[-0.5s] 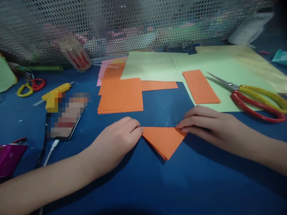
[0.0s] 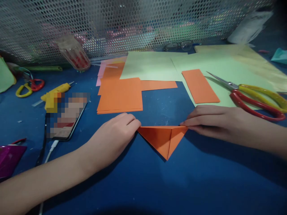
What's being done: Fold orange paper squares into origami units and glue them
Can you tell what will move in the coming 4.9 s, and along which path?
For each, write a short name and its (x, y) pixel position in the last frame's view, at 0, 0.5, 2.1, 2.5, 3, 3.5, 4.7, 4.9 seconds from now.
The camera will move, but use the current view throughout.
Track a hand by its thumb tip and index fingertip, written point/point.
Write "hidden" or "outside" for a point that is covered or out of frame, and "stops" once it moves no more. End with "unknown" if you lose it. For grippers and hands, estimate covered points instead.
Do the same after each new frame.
left hand: (133, 125)/(137, 129) (133, 125)/(138, 130) (132, 128)/(138, 130) (133, 127)/(139, 129) (132, 127)/(139, 129) (134, 126)/(139, 128) (140, 128)/(141, 127) (135, 126)/(138, 128)
right hand: (193, 127)/(182, 129) (193, 125)/(188, 129) (193, 127)/(188, 130) (195, 128)/(189, 129) (196, 130)/(191, 131) unknown

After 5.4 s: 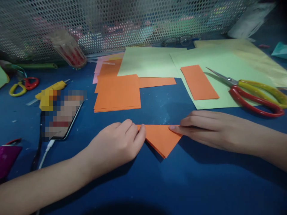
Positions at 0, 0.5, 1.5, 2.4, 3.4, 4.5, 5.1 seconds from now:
left hand: (134, 130)/(139, 128) (145, 143)/(155, 137) (158, 184)/(149, 134) (144, 168)/(149, 146) (130, 128)/(127, 136) (154, 141)/(146, 139) (152, 137)/(145, 140)
right hand: (189, 131)/(171, 132) (184, 137)/(171, 133) (185, 167)/(180, 131) (178, 154)/(169, 146) (176, 153)/(166, 149) (183, 147)/(177, 148) (177, 137)/(177, 141)

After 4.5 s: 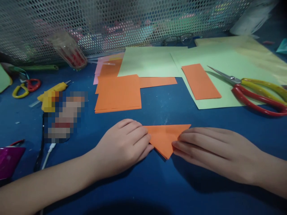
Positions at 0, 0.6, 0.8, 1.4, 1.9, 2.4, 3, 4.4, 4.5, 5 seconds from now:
left hand: (155, 142)/(147, 140) (153, 138)/(146, 141) (153, 140)/(147, 145) (152, 138)/(147, 144) (152, 144)/(162, 137) (158, 150)/(158, 138) (148, 139)/(150, 144) (157, 139)/(157, 139) (156, 139)/(158, 139) (155, 141)/(160, 134)
right hand: (185, 148)/(178, 149) (178, 138)/(178, 142) (178, 139)/(180, 145) (179, 138)/(178, 142) (175, 134)/(180, 143) (177, 137)/(179, 140) (175, 136)/(181, 143) (172, 137)/(188, 144) (172, 137)/(186, 144) (174, 138)/(165, 132)

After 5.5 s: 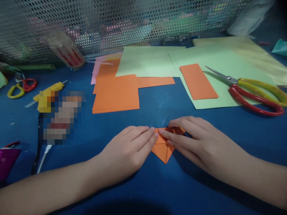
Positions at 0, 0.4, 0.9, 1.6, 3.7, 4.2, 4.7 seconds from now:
folded orange paper triangle: (163, 141) (162, 141) (163, 142) (164, 134) (183, 133) (187, 132) (192, 132)
yellow hot glue gun: (47, 94) (47, 94) (47, 94) (47, 94) hidden (10, 49) hidden
left hand: (151, 143)/(158, 135) (149, 145)/(155, 138) (143, 147)/(153, 143) (145, 146)/(157, 133) unknown
right hand: (173, 138)/(162, 134) (169, 141)/(163, 134) (171, 136)/(161, 132) (177, 135)/(170, 115) (186, 128)/(171, 115) (189, 124)/(195, 125) (193, 122)/(199, 130)

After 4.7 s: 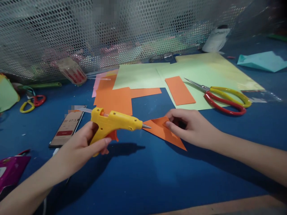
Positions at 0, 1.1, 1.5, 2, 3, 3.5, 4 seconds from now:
folded orange paper triangle: (165, 130) (159, 128) (167, 123) (167, 123) (155, 124) (142, 124) (142, 124)
yellow hot glue gun: hidden (120, 124) (147, 115) (202, 112) (198, 89) (199, 109) (194, 120)
right hand: (166, 123)/(171, 128) (167, 116)/(163, 109) (171, 169)/(149, 143) (180, 122)/(163, 109) (185, 119)/(172, 116) (185, 132)/(176, 133) (186, 137)/(175, 139)

